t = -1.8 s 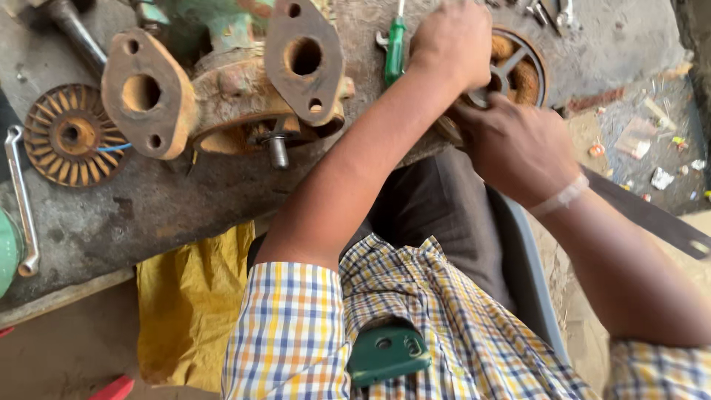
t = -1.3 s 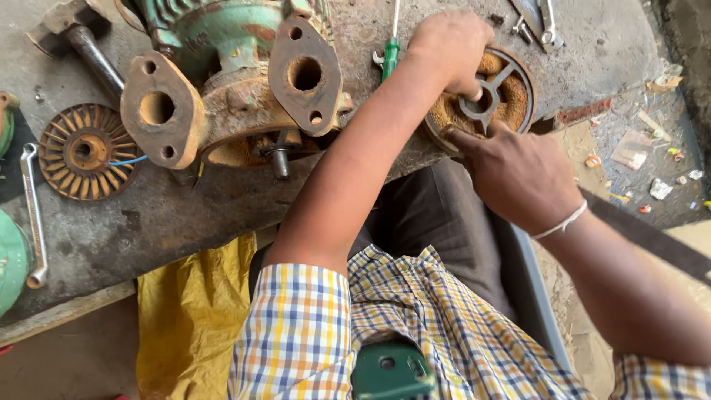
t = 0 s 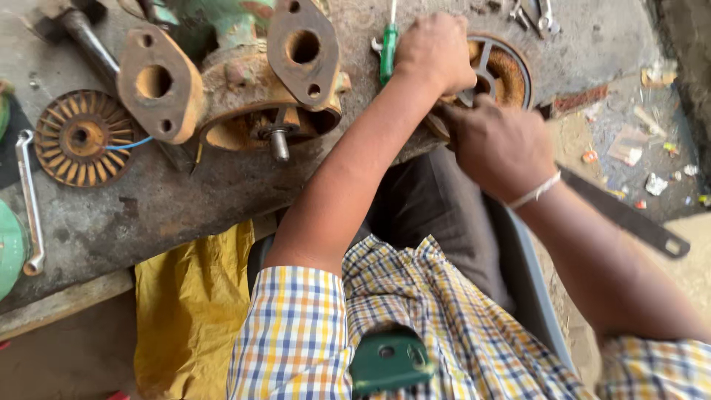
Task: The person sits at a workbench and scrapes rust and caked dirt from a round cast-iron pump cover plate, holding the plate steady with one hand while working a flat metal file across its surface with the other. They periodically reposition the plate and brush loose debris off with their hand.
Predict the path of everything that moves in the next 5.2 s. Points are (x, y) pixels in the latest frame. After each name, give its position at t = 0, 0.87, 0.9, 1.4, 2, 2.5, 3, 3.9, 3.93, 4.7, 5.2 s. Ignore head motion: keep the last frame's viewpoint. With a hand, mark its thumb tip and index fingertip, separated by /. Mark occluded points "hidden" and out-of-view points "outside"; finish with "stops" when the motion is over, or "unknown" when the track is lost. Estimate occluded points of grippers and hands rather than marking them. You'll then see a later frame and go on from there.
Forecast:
long flat metal file: (567, 180) (580, 193) (575, 193) (570, 186) (586, 181) (552, 161) (549, 162) (577, 171) (581, 177) (565, 170) (551, 153)
left hand: (454, 70)/(450, 54) (462, 73)/(452, 29) (461, 73)/(452, 28) (464, 80)/(447, 44) (464, 80)/(451, 32) (466, 78)/(448, 33) (471, 90)/(479, 19) (463, 73)/(451, 14) (463, 75)/(451, 19) (464, 77)/(446, 19) (454, 66)/(448, 19)
right hand: (462, 131)/(448, 117) (462, 127)/(442, 105) (463, 130)/(442, 104) (463, 140)/(444, 109) (465, 133)/(437, 114) (458, 107)/(448, 106) (461, 116)/(434, 90) (456, 119)/(437, 110) (457, 118)/(439, 110) (449, 116)/(435, 105) (454, 107)/(429, 87)

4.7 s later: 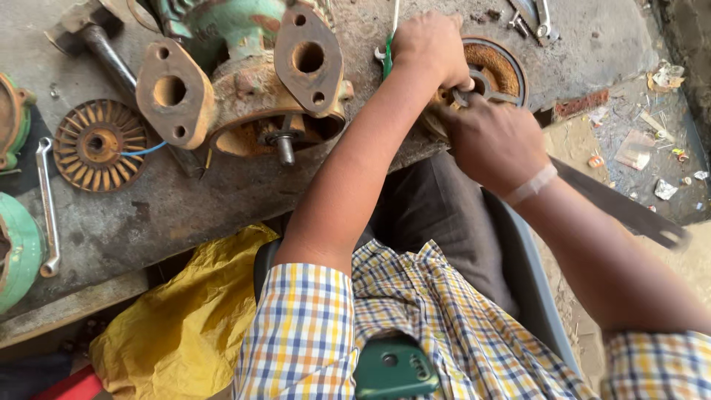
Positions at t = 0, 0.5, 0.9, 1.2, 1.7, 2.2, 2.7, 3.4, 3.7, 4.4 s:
round rusty cast-iron cover plate: (474, 90) (470, 90) (474, 89) (477, 89) (479, 90) (474, 93) (462, 78) (463, 81) (459, 82) (457, 81)
long flat metal file: (564, 173) (550, 157) (561, 177) (560, 175) (554, 181) (551, 186) (562, 157) (581, 160) (573, 162) (573, 150)
left hand: (465, 84)/(446, 29) (455, 74)/(448, 28) (468, 86)/(449, 23) (470, 85)/(451, 28) (470, 84)/(450, 32) (466, 93)/(478, 29) (443, 62)/(437, 45) (453, 67)/(436, 41) (454, 68)/(437, 31) (455, 73)/(432, 33)
right hand: (450, 122)/(436, 111) (454, 113)/(430, 94) (451, 121)/(430, 107) (450, 121)/(431, 112) (452, 113)/(434, 102) (457, 125)/(438, 105) (451, 120)/(429, 104) (453, 123)/(422, 100) (461, 125)/(431, 106) (457, 117)/(433, 108)

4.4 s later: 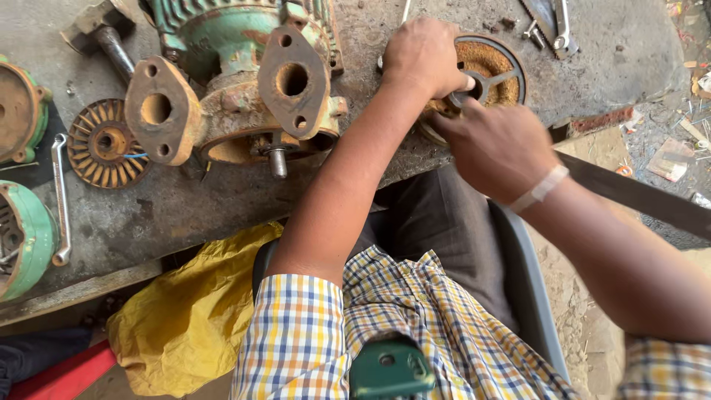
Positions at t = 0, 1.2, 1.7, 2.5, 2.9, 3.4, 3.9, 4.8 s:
long flat metal file: (583, 174) (605, 217) (568, 187) (606, 230) (684, 129) (704, 52) (687, 20) (694, 25)
left hand: (467, 81)/(446, 38) (396, 186)/(396, 166) (404, 173)/(404, 154) (459, 150)/(451, 131) (457, 156)/(449, 132) stops
right hand: (462, 132)/(439, 120) (498, 193)/(460, 155) (452, 130)/(427, 109) (487, 162)/(480, 143) (544, 103)/(535, 88) (541, 69)/(551, 67) (535, 69)/(543, 65) (534, 60)/(560, 56)

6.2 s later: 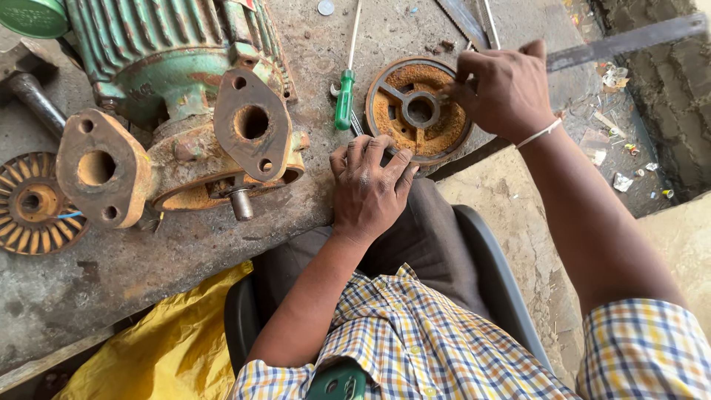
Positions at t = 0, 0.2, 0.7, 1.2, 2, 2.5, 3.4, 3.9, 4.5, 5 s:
long flat metal file: (575, 57) (575, 53) (576, 57) (590, 53) (589, 48) (591, 39) (573, 52) (573, 53) (567, 43) (560, 39)
right hand: (451, 83)/(477, 82) (451, 82)/(476, 86) (453, 84)/(484, 90) (462, 81)/(487, 86) (466, 77)/(484, 77) (478, 68)/(490, 74) (451, 89)/(472, 91) (454, 83)/(475, 86) (452, 88)/(476, 87) (453, 90)/(478, 92)

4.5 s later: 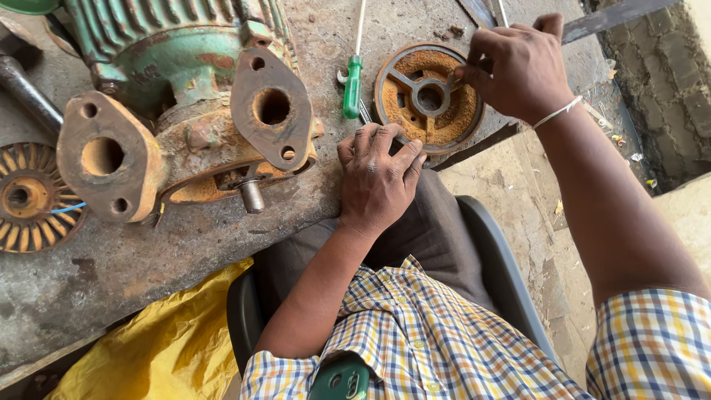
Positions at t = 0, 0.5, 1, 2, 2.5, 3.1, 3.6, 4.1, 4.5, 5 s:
long flat metal file: (578, 29) (571, 24) (576, 24) (559, 15) (568, 22) (563, 34) (575, 44) (576, 63) (587, 120) (560, 131)
right hand: (459, 76)/(483, 75) (459, 78)/(485, 79) (463, 73)/(487, 76) (462, 94)/(478, 84) (458, 82)/(476, 79) (448, 91)/(472, 90) (448, 91)/(471, 88) (446, 99)/(468, 98) (477, 107)/(478, 87) (446, 114)/(441, 105)

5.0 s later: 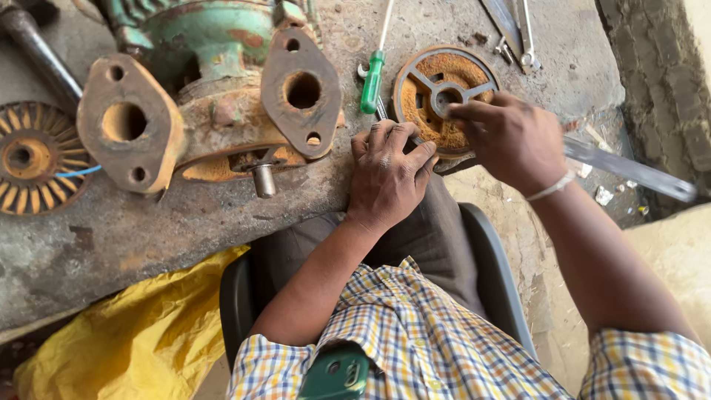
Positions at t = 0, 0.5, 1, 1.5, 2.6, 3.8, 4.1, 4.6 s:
long flat metal file: (572, 150) (586, 147) (582, 149) (585, 158) (602, 124) (549, 132) (546, 135) (543, 144)

